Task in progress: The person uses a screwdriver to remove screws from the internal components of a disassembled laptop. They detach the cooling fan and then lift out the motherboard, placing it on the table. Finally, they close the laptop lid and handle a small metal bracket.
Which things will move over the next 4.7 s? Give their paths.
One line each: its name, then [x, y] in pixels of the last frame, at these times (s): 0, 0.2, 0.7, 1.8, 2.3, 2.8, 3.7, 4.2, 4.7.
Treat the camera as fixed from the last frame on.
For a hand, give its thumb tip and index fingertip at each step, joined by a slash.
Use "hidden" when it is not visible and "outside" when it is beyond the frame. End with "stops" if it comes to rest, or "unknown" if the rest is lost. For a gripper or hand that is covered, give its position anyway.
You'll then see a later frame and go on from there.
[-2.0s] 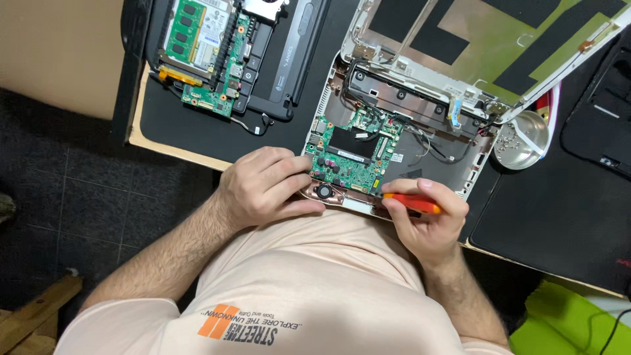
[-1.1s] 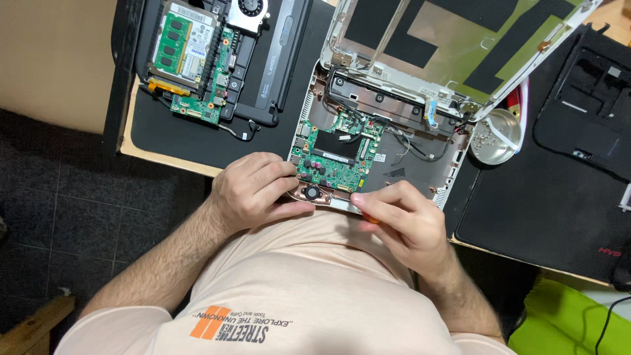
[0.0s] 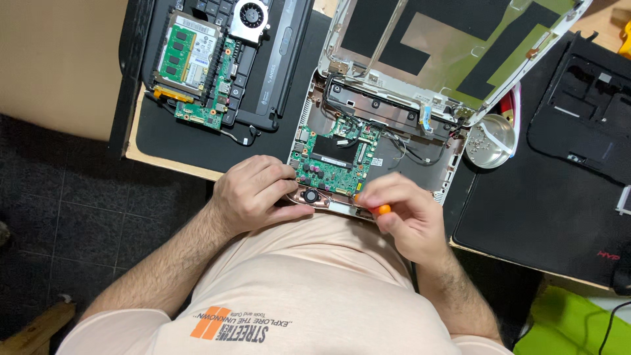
orange-handled screwdriver: [378, 207] [375, 208] [376, 203] [406, 191] [545, 181] [553, 179] [317, 171] [311, 173] [305, 174]
right hand: [381, 216]/[369, 201] [387, 213]/[371, 186] [391, 210]/[367, 198] [443, 198]/[424, 175] [523, 165]/[525, 162] [534, 166]/[542, 164] [307, 175]/[307, 151] [298, 181]/[288, 172] [298, 192]/[279, 182]

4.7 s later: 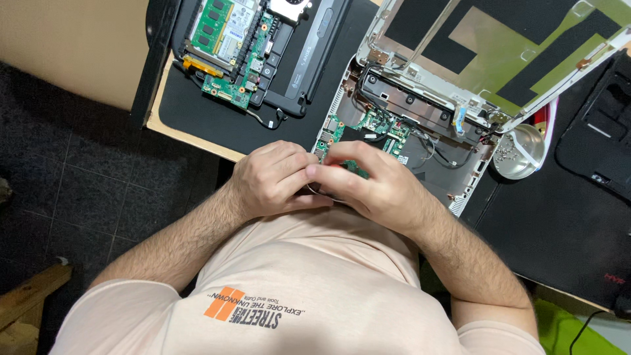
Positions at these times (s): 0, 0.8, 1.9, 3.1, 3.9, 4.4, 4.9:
orange-handled screwdriver: [335, 165] [336, 178] [334, 180] [332, 174] [343, 160] [375, 163] [598, 180]
right hand: [325, 183]/[308, 170] [330, 180]/[319, 173] [327, 188]/[318, 179] [343, 168]/[311, 171] [348, 163]/[327, 155] [402, 157]/[362, 148] [568, 169]/[569, 168]

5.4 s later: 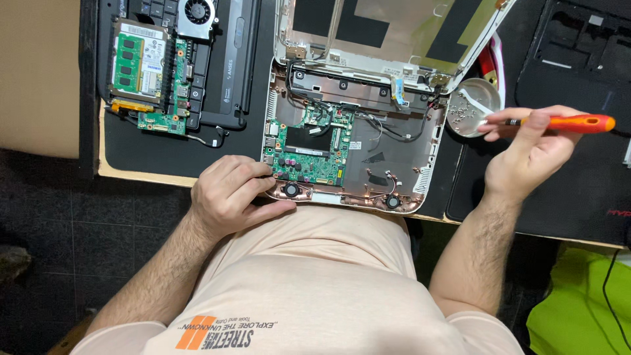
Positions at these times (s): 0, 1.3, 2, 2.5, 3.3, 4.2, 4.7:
orange-handled screwdriver: [557, 123] [384, 178] [400, 186] [407, 200] [400, 189] [405, 139] [319, 162]
green motherboard with black patch: [308, 147] [314, 150] [312, 155] [306, 169] [301, 171] [297, 167] [295, 178]
left hand: [298, 206]/[271, 185] [310, 186]/[303, 135] [317, 190]/[301, 135] [314, 212]/[291, 153] [305, 215]/[282, 152] [302, 212]/[278, 160] [303, 220]/[278, 168]
right hand: [543, 110]/[539, 112] [345, 184]/[354, 168] [344, 192]/[387, 194] [351, 202]/[389, 205] [360, 188]/[384, 201] [363, 159]/[388, 158] [334, 161]/[308, 148]

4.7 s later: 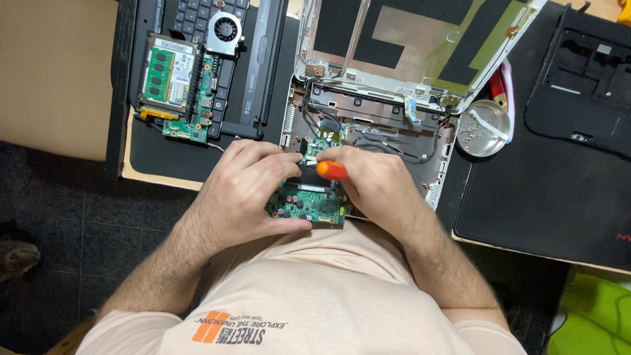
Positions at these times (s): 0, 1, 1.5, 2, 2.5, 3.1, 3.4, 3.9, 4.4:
orange-handled screwdriver: [332, 172] [397, 154] [435, 203] [419, 180] [394, 151] [368, 180] [371, 180] [372, 177] [377, 181]
green motherboard with black patch: [311, 184] [300, 193] [351, 200] [340, 174] [324, 188] [163, 12] outside outside outside
left hand: [314, 227]/[294, 175] [296, 243]/[274, 188] [339, 247]/[329, 196] [338, 227]/[311, 173] [278, 170]/[291, 160] outside outside outside outside
right hand: [346, 171]/[323, 157] [370, 168]/[386, 175] [392, 214]/[420, 212] [377, 186]/[415, 183] [367, 168]/[402, 162] [364, 189]/[388, 186] [363, 192]/[388, 190] [363, 191]/[389, 189] [367, 194]/[386, 196]

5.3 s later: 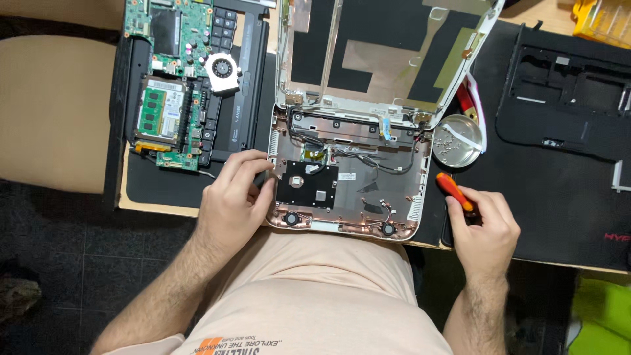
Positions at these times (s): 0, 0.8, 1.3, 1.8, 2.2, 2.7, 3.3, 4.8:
white laptop with star sticker: [355, 125] [355, 125] [355, 125] [355, 134] [354, 138] [356, 153] [352, 189] [337, 173]
left hand: [268, 181]/[270, 168] [261, 179]/[259, 178] [291, 20]/outside outside/[299, 15] [312, 1]/outside [277, 62]/[282, 53] [279, 240]/[291, 230] [268, 202]/[267, 169]
right hand: [453, 195]/[460, 190] [419, 192]/[424, 186] [456, 95]/[481, 56] [469, 57]/[505, 10] [480, 44]/[514, 1] [528, 119]/[525, 92] [447, 262]/[437, 240] [427, 167]/[431, 163]

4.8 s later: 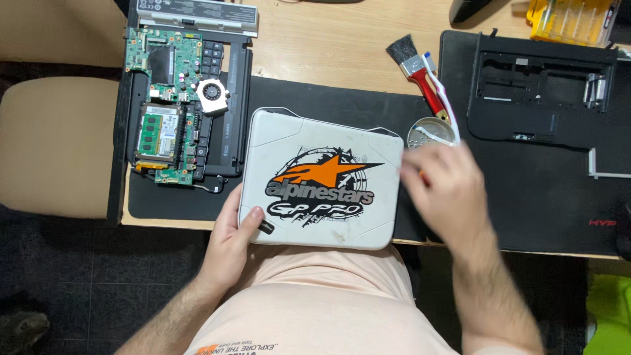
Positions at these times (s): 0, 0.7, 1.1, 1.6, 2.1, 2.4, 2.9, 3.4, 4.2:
white laptop with star sticker: [322, 178] [310, 160] [306, 145] [314, 103] [350, 41] [352, 20] [340, 6] [340, 11] outside
red paintbrush and white toothbrush: [422, 79] [423, 60] [447, 58] [435, 33] stops
left hand: [255, 207]/[254, 177] [243, 193]/[242, 165] [241, 180]/[238, 152] [247, 137]/[252, 115] [290, 76]/[281, 67] [304, 76]/[292, 56] [303, 62]/[285, 39] [316, 81]/[278, 61] [317, 69]/[279, 49]
right hand: [400, 163]/[403, 159] [431, 77]/[432, 65] [457, 73]/[450, 65] [363, 121]/[393, 74] [406, 79]/[435, 40] [406, 51]/[429, 13] [391, 39]/outside [382, 82]/[403, 36] [345, 102]/[359, 67]

